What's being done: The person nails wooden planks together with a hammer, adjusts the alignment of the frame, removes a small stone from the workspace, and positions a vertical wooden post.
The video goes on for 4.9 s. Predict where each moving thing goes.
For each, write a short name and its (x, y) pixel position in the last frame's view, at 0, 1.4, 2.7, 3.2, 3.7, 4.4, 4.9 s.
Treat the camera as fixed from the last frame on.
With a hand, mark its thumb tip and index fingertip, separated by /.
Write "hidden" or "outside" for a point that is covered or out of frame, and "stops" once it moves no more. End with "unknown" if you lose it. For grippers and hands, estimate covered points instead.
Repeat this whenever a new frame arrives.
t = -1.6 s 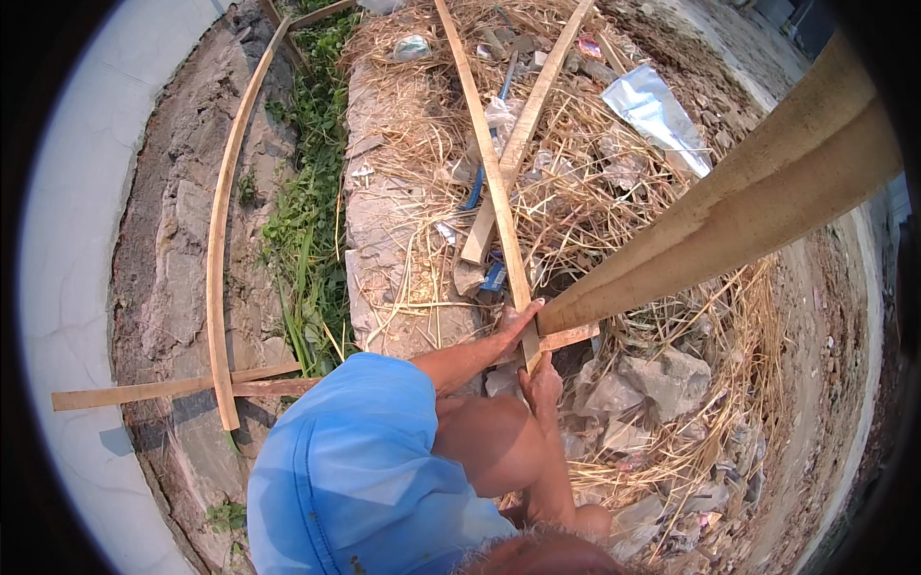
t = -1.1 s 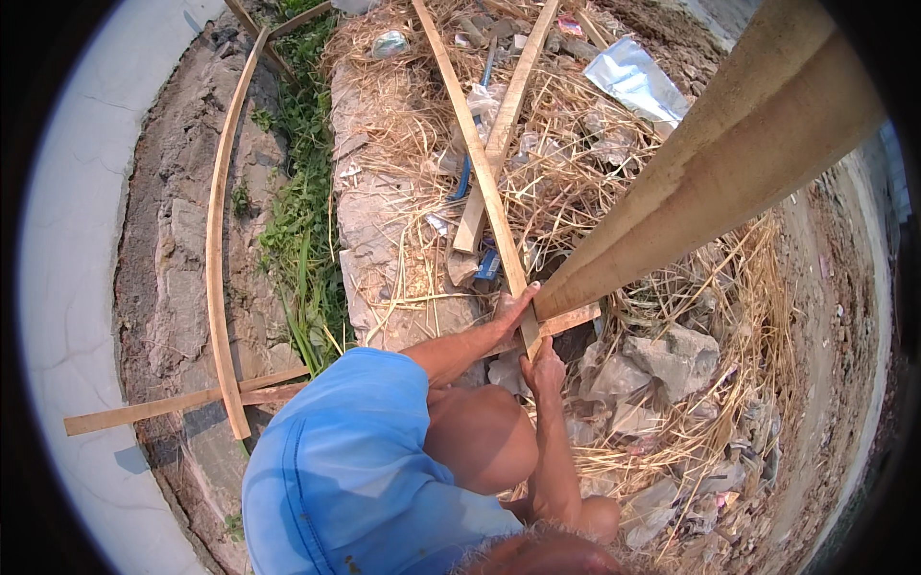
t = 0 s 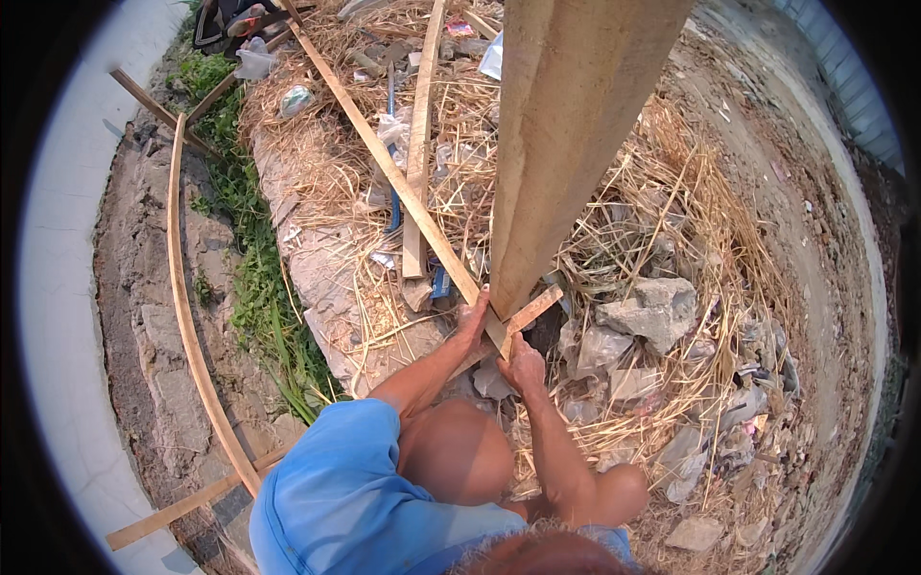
long wooden plank: (390, 170) (382, 194) (372, 183) stops

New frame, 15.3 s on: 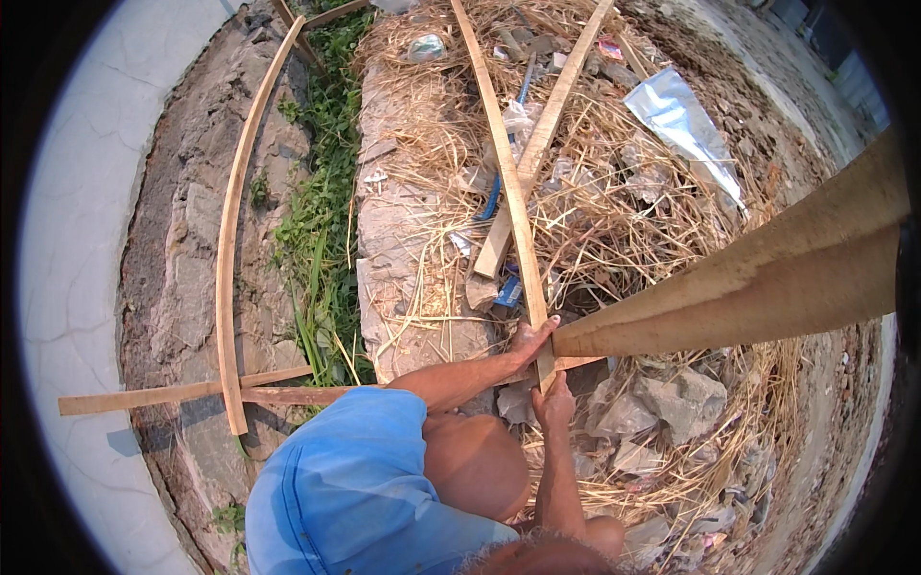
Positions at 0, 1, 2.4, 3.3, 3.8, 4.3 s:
long wooden plank: (505, 158) (475, 160) (476, 153) (486, 155) (484, 153) (466, 153)
left hand: (555, 319)/(550, 325) (528, 320)/(510, 322) (398, 408)/(387, 381) stops
right hand: (534, 391)/(556, 375) (525, 393)/(549, 375) (526, 394)/(552, 375) (528, 392)/(550, 374) (524, 391)/(537, 373) (504, 393)/(520, 375)

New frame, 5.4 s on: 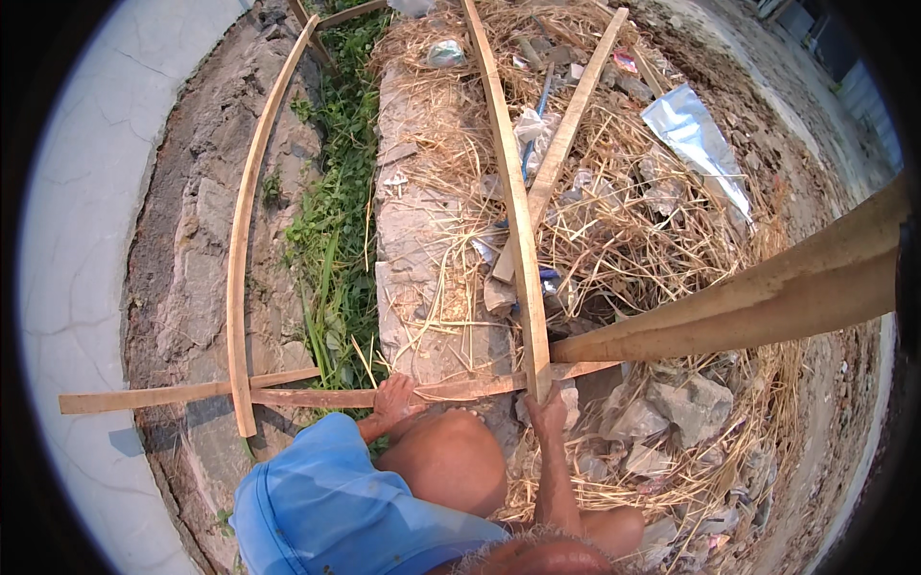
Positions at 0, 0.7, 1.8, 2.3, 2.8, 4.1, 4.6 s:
long wooden plank: (511, 168) (556, 199) (609, 271) (521, 167) stops
metal claw hammer: hidden hidden hidden (536, 568) (551, 551) (511, 325) (414, 294)
left hand: (424, 410)/(413, 383) (460, 387)/(447, 361) (606, 336)/(592, 332) (611, 371)/(611, 341) (607, 362)/(611, 329) (482, 311)/(488, 315) (384, 291)/(397, 304)
right hand: (528, 397)/(548, 383) (571, 383)/(593, 376) (684, 454)/(687, 451) (534, 547)/(540, 543) (547, 554)/(555, 551) (520, 366)/(520, 358) (400, 330)/(404, 327)

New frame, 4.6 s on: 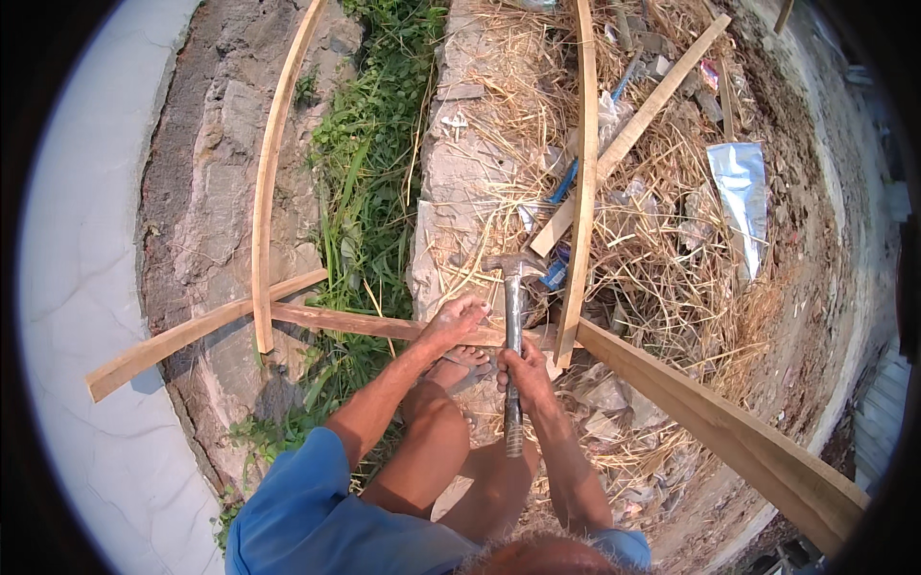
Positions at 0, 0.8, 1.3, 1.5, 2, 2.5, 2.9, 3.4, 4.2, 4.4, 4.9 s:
metal claw hammer: (514, 323) hidden (802, 171) (830, 155) hidden hidden hidden hidden hidden outside outside
left hand: (485, 309)/(487, 312) (227, 426)/(245, 436) outside unknown

